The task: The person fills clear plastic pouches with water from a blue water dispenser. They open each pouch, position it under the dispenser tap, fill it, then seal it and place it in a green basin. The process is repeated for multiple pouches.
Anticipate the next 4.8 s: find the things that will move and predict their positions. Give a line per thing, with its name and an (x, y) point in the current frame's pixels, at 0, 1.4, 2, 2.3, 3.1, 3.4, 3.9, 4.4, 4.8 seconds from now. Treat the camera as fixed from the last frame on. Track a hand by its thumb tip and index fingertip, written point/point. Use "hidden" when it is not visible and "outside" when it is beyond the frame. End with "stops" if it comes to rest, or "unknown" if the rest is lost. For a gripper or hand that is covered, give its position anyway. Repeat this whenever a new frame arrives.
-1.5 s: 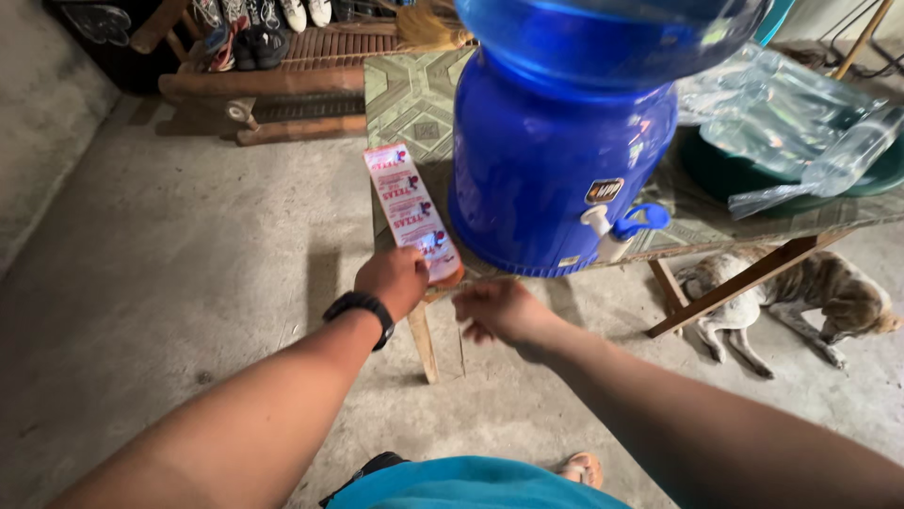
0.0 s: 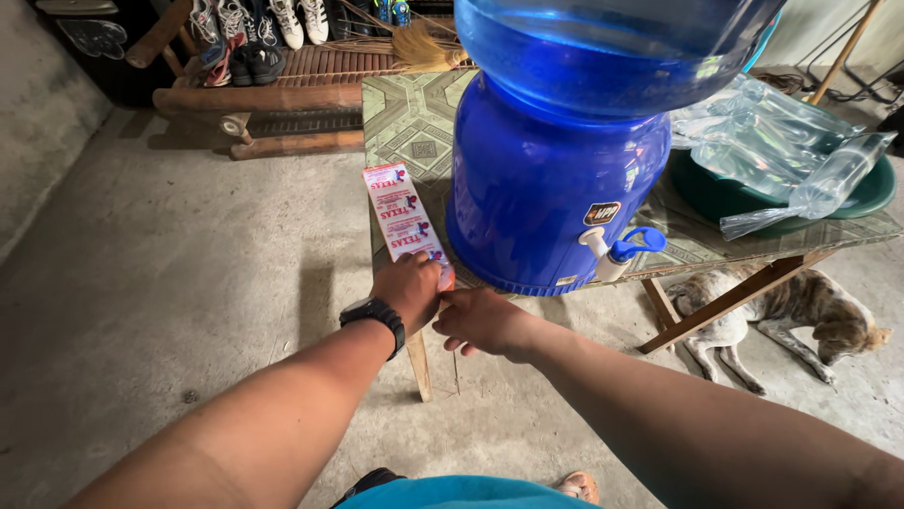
clear plastic pouch: hidden (457, 324) (500, 364) (542, 397) (569, 385) (472, 309) (369, 204) (424, 223) (425, 229)
left hand: (432, 286)/(435, 280) (456, 297)/(460, 307) (448, 280)/(454, 280) (444, 280)/(447, 277) (404, 266)/(406, 258) (320, 181)/(318, 174) (299, 108)/(315, 114) (396, 252)/(395, 274) (438, 293)/(446, 294)
right hand: (435, 326)/(432, 317) (471, 316)/(465, 316) (544, 415)/(548, 414) (657, 499)/(655, 497) (753, 483)/(745, 482) (627, 415)/(625, 416) (464, 332)/(469, 335) (463, 300)/(463, 302) (463, 294)/(456, 301)

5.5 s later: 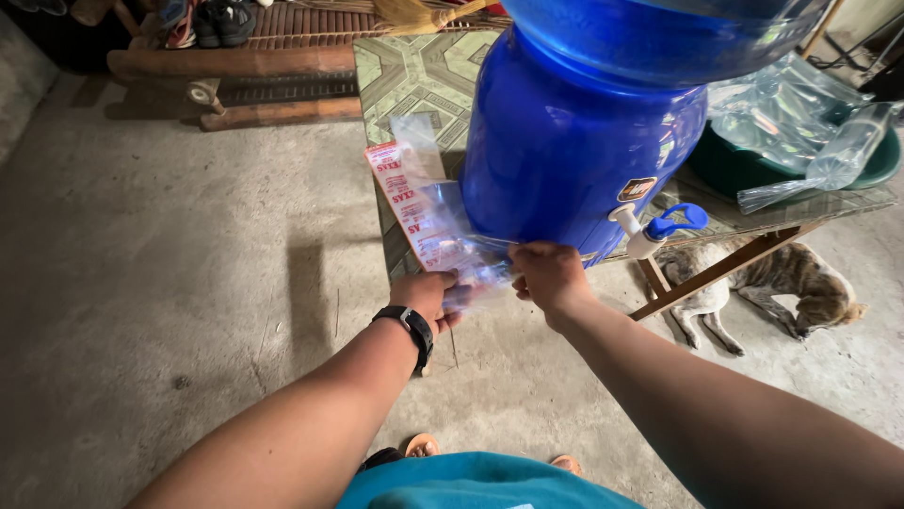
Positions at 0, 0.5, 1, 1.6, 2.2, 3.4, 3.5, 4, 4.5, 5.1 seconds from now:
red and white printed pack of pouches: (417, 212) (417, 212) (417, 212) (422, 204) (420, 210) (469, 221) stops
clear plastic pouch: (459, 243) (458, 235) (457, 233) (473, 216) (534, 327) (756, 304) (749, 307) (743, 256) (846, 329) (830, 350)
left hand: (455, 273)/(454, 274) (453, 270)/(456, 274) (461, 273)/(459, 278) (490, 259)/(463, 232) (480, 243)/(450, 202) (667, 332)/(648, 336) (661, 340)/(642, 337) (709, 221)/(698, 188) outside (892, 245)/(866, 212)
right hand: (511, 244)/(509, 258) (510, 239)/(507, 246) (499, 194)/(497, 196) (495, 192)/(493, 191) (654, 355)/(657, 359) outside outside (840, 316)/(819, 313) (879, 279)/(834, 220) (868, 258)/(841, 260)

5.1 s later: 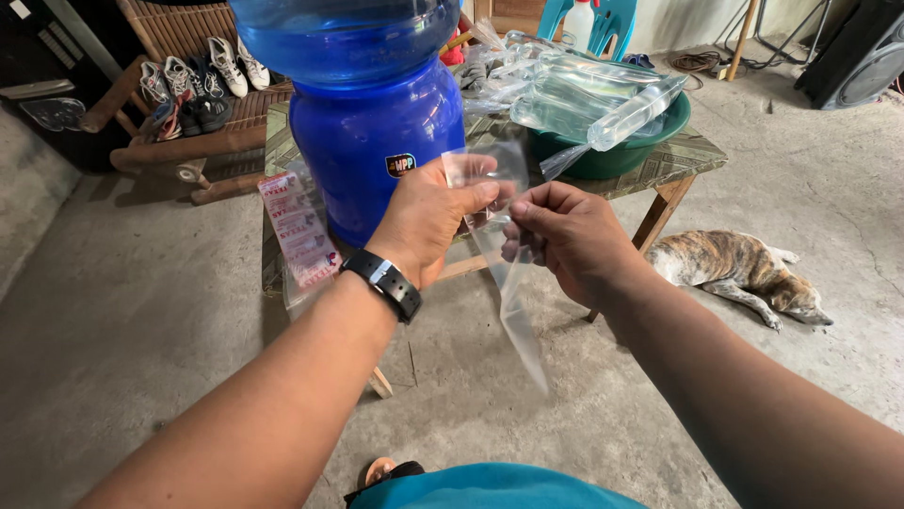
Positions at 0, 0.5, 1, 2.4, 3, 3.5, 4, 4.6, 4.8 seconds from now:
clear plastic pouch: (508, 276) (468, 307) (463, 314) (428, 307) (392, 301) (429, 301) (443, 281) (452, 286) (451, 294)
left hand: (496, 183)/(493, 164) (494, 210)/(494, 224) (471, 208)/(476, 231) (445, 239)/(443, 259) (418, 238)/(413, 248) (427, 294)/(423, 286) (423, 224)/(424, 228) (419, 192)/(423, 183) (437, 201)/(434, 170)
right hand: (522, 200)/(516, 206) (518, 205)/(509, 211) (502, 224)/(497, 229) (433, 265)/(446, 267) (427, 277)/(444, 272) (449, 270)/(438, 255) (441, 231)/(436, 227) (444, 188)/(446, 183) (448, 189)/(449, 186)

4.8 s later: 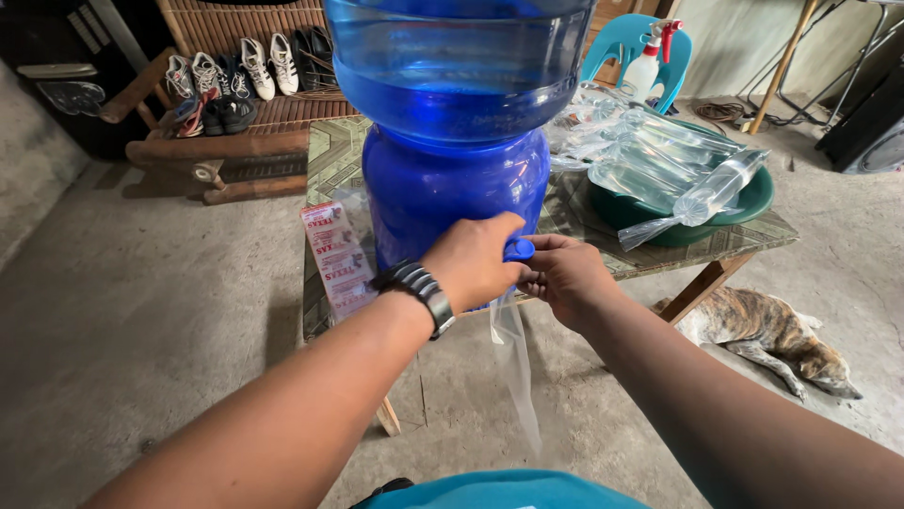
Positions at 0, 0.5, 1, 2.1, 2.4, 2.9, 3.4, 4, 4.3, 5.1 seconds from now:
clear plastic pouch: (514, 361) (525, 345) (507, 336) (492, 335) stops
blue dispenser tap lever: (518, 249) (503, 249) (489, 249) stops
left hand: (519, 268)/(516, 233) (517, 243)/(501, 244) (507, 280)/(489, 268) (504, 280)/(486, 272) (505, 279)/(487, 270) (507, 279)/(484, 268) (505, 281)/(482, 271) (513, 278)/(491, 266) stops

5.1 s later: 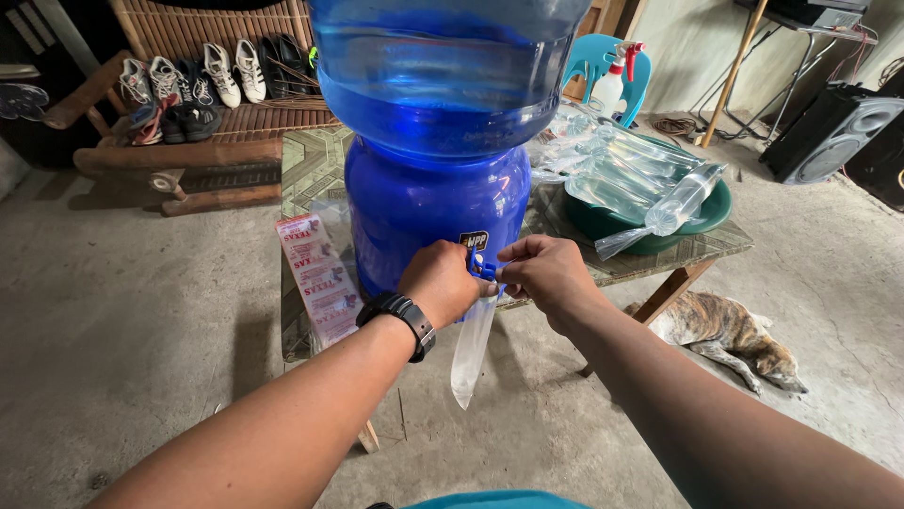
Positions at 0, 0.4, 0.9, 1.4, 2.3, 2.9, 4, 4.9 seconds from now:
left hand: (497, 291)/(472, 277) (498, 291)/(472, 275) (495, 279)/(476, 256) (496, 265)/(484, 260) (489, 264)/(493, 248) (489, 267)/(492, 251) (481, 258)/(491, 248) (481, 253)/(489, 245)

